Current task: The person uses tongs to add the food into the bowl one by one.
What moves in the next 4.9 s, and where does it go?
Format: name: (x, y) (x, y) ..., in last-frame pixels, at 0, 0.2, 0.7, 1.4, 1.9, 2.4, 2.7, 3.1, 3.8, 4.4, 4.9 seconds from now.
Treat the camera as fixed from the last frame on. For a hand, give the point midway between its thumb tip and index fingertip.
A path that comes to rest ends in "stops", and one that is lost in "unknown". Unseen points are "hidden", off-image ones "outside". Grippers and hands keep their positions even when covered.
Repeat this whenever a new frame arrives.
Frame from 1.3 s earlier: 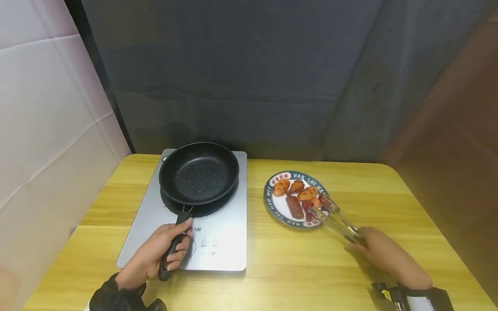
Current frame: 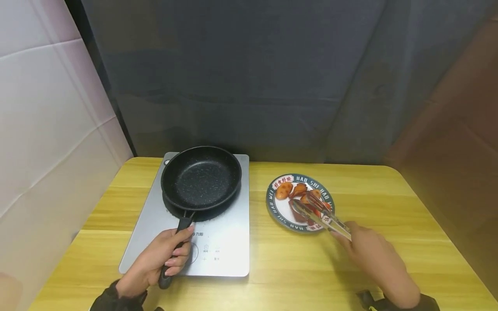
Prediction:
metal tongs: (322, 217) (321, 219) (314, 222) (314, 219) (317, 219) (316, 214) (309, 208) (287, 197) (233, 192) (217, 195) (214, 195)
brown rectangular rib piece: (298, 213) (298, 213) (298, 208) (300, 208) (301, 209) (298, 203) (288, 195) (262, 185) (206, 187) (198, 191) (197, 193)
right hand: (344, 233) (342, 235) (337, 239) (333, 235) (338, 235) (337, 228) (330, 223) (309, 209) (258, 206) (241, 204) (238, 203)

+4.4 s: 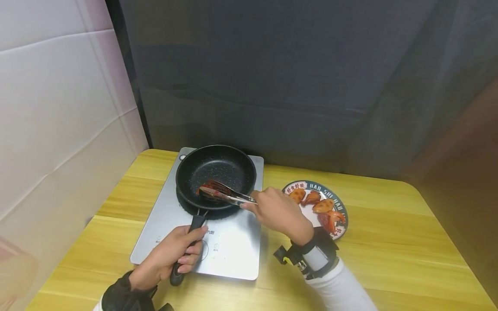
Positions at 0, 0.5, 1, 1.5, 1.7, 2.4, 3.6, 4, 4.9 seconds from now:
metal tongs: (231, 195) (228, 195) (227, 195) (247, 185) (266, 185) (313, 190) (344, 229) (340, 235) (330, 227)
slender dark red food piece: (326, 223) (326, 223) (326, 223) (326, 223) (326, 223) (326, 223) (326, 223) (317, 219) (305, 212)
right hand: (255, 207) (252, 205) (251, 205) (270, 198) (288, 200) (330, 205) (364, 246) (359, 252) (350, 242)

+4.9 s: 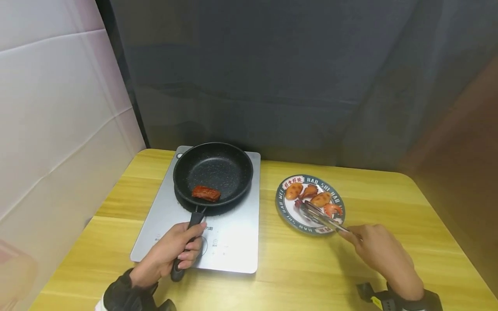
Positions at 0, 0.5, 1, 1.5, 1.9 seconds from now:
metal tongs: (327, 220) (319, 208) (284, 187) (241, 179) (224, 176)
slender dark red food piece: (302, 206) (292, 193) (257, 175) (217, 173) (202, 173)
right hand: (346, 234) (338, 222) (307, 202) (268, 191) (252, 185)

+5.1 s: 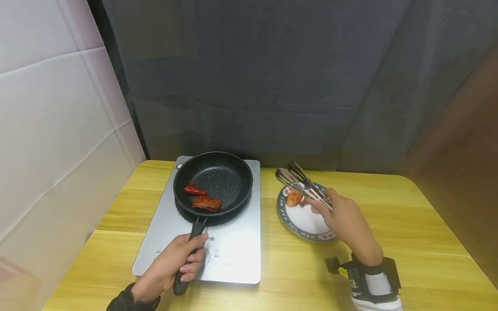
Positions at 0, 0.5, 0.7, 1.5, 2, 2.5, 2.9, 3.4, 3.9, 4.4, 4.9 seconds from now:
metal tongs: (305, 185) (314, 197) (314, 199) (308, 201) (311, 204) (308, 207) (311, 206) (307, 209) (306, 205) (290, 202) (257, 191)
orange chicken wing: (293, 198) (293, 198) (293, 198) (291, 206) (292, 206) (292, 206) (291, 205) (292, 205) (289, 199) (270, 192) (238, 187)
right hand: (323, 199) (329, 208) (330, 208) (324, 209) (328, 212) (326, 217) (328, 217) (326, 220) (325, 218) (312, 215) (283, 205)

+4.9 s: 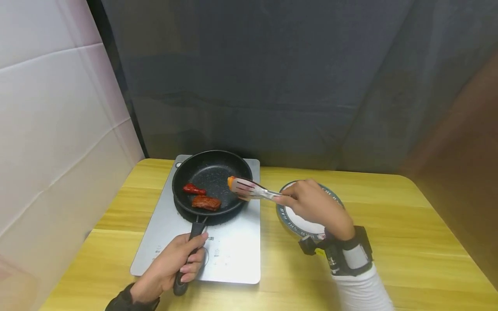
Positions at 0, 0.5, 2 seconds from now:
metal tongs: (257, 191) (242, 191) (239, 183)
orange chicken wing: (237, 187) (223, 192) (224, 196)
right hand: (283, 205) (264, 198) (261, 191)

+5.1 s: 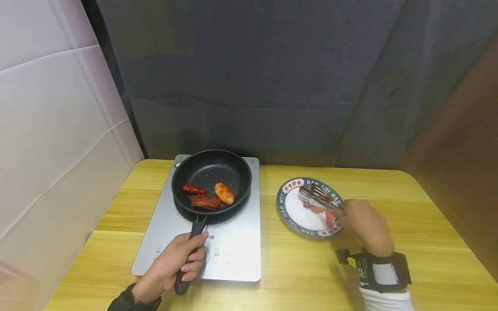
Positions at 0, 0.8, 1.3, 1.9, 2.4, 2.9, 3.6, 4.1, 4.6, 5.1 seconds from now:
metal tongs: (321, 199) (319, 197) (317, 194) (293, 179) (252, 175) (228, 175) (219, 177) (218, 180) (217, 181) (222, 173)
brown chicken drumstick: (310, 196) (306, 193) (303, 188) (272, 168) (232, 170) (212, 171) (205, 174) (203, 177) (201, 180) (200, 180)
right hand: (341, 215) (340, 215) (335, 209) (310, 190) (275, 185) (250, 183) (238, 182) (238, 186) stops

